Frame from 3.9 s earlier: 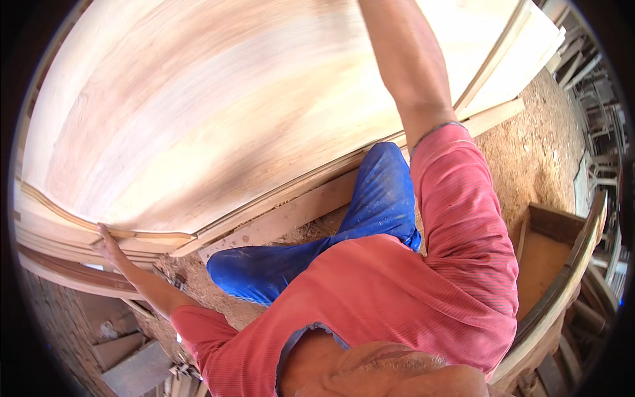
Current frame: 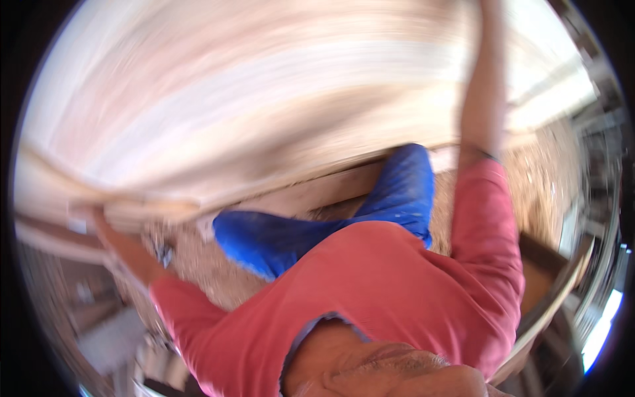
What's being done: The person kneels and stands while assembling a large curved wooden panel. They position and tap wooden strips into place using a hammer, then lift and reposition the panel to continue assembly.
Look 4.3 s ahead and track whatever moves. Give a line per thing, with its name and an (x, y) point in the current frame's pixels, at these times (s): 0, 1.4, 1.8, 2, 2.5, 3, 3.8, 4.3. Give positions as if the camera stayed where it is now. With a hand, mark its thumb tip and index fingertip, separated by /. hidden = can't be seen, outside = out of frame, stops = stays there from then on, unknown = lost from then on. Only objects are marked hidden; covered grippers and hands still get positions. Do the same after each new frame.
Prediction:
large pale wooden door panel: (288, 84) (284, 83) (248, 69) (268, 71) (324, 97) (347, 68) (381, 70) (383, 64)

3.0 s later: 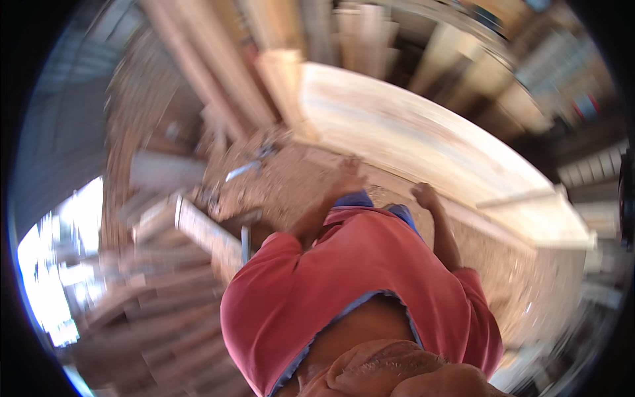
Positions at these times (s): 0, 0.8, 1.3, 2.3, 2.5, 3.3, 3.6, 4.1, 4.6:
large pale wooden door panel: (417, 139) (433, 146) (435, 144) (431, 142) (412, 141) (412, 141) (412, 141) (412, 141) (397, 140)
left hand: (365, 178)/(357, 159) (384, 85)/(386, 76) (386, 81)/(386, 71) (381, 88)/(383, 75) (356, 126)/(363, 113) (317, 183)/(312, 185) (324, 155)/(321, 155) (304, 210)/(304, 210) (251, 174)/(257, 175)
right hand: (412, 193)/(414, 195) (365, 312)/(360, 316) (285, 290)/(280, 289) (336, 280)/(330, 282) (367, 273)/(363, 274) (375, 261)/(370, 263) (401, 216)/(401, 217) (415, 99)/(427, 83) (412, 105)/(423, 103)

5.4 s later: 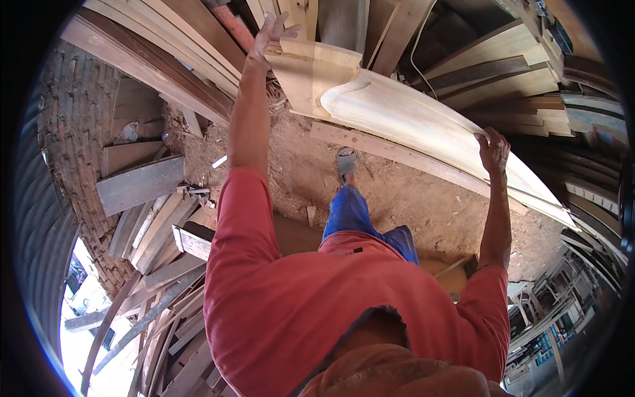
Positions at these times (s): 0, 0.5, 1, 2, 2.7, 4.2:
large pale wooden door panel: (432, 134) (433, 133) (461, 138) stops
dark metal hatchet-style hammer: (275, 268) (275, 268) (275, 268) (275, 268) (275, 261) (427, 266)
left hand: (269, 14)/(287, 16) (287, 93)/(284, 89) (364, 201)/(361, 202) (339, 265)/(323, 268) (295, 261)/(274, 262) (421, 267)/(430, 257)
right hand: (478, 132)/(484, 132) (475, 126)/(485, 121) (461, 143)/(473, 128) (441, 203)/(443, 203) (445, 241)/(449, 242) (425, 277)/(423, 273)

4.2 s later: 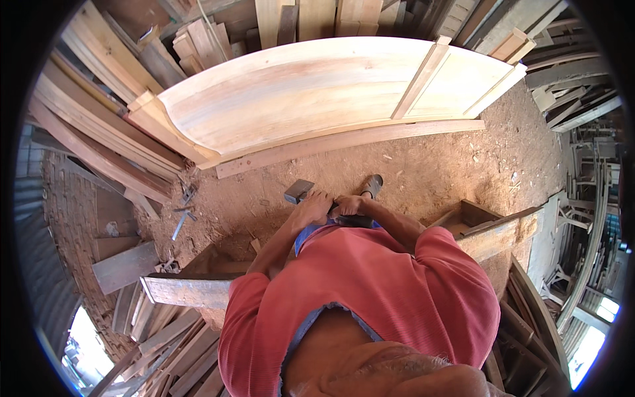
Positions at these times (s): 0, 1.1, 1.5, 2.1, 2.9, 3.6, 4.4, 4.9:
large pale wooden door panel: (322, 94) (349, 91) (331, 99) (333, 90) (349, 100) stops
dark metal hatchet-style hammer: (322, 203) (417, 49) (421, 134) (435, 271) hidden hidden hidden hidden
left hand: (323, 211)/(329, 197) (325, 64)/(316, 44) (315, 51)/(311, 41) (313, 49)/(307, 44) (328, 76)/(324, 61) (387, 195)/(377, 196) (368, 212)/(354, 213) (368, 212)/(355, 213)
right hand: (331, 218)/(336, 219) (421, 62)/(421, 60) (418, 148)/(417, 154) (431, 265)/(424, 268) (410, 170)/(410, 175) (400, 128)/(400, 127) (341, 144)/(339, 135) (337, 148)/(334, 135)

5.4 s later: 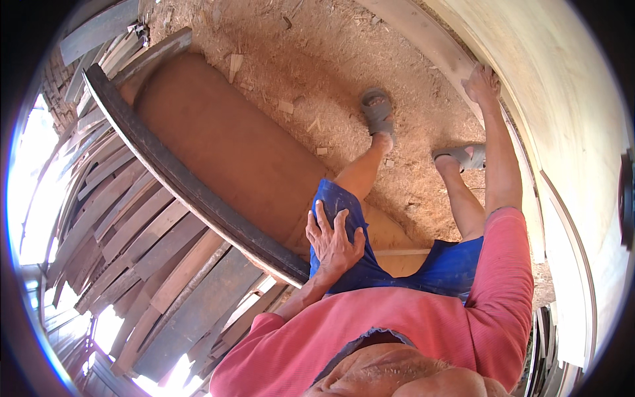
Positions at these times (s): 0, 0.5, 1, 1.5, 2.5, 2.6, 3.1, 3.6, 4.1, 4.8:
long reddish wooden plank: (471, 84) (467, 89) (457, 82) (402, 129) (155, 201) (148, 183) (121, 278) outside (308, 385) (387, 241)
left hand: (357, 232)/(344, 211) (358, 232)/(346, 212) (363, 228)/(350, 209) (358, 182)/(356, 163) (82, 326)/(96, 384) (91, 258)/(79, 244) unknown
right hand: (464, 79)/(479, 64) (459, 80)/(476, 67) (466, 94)/(471, 87) (475, 212)/(484, 201) (390, 344)/(415, 333) (389, 341)/(419, 339) (428, 396)/(438, 370) (480, 301)/(473, 280) (507, 308)/(511, 287) (499, 275)/(498, 274)

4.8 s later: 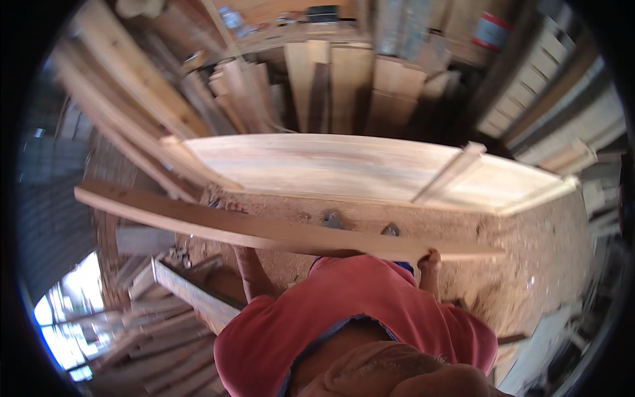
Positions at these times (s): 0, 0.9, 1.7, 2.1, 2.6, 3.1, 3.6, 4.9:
long reddish wooden plank: (313, 239) (376, 208) (384, 161) (314, 145) (279, 135) (274, 125) (271, 122) (405, 128)
left hand: (214, 217)/(219, 203) (217, 179)/(227, 169) (199, 169)/(204, 159) (205, 160)/(220, 145) (220, 156)/(233, 136) (232, 134)/(251, 131) (236, 128)/(240, 137) (335, 130)/(333, 107)
right hand: (430, 247)/(428, 248) (504, 228)/(494, 212) (488, 174)/(478, 154) (494, 153)/(503, 159) (342, 145)/(339, 120) (346, 129)/(343, 107) (348, 128)/(346, 109) (421, 136)/(433, 121)

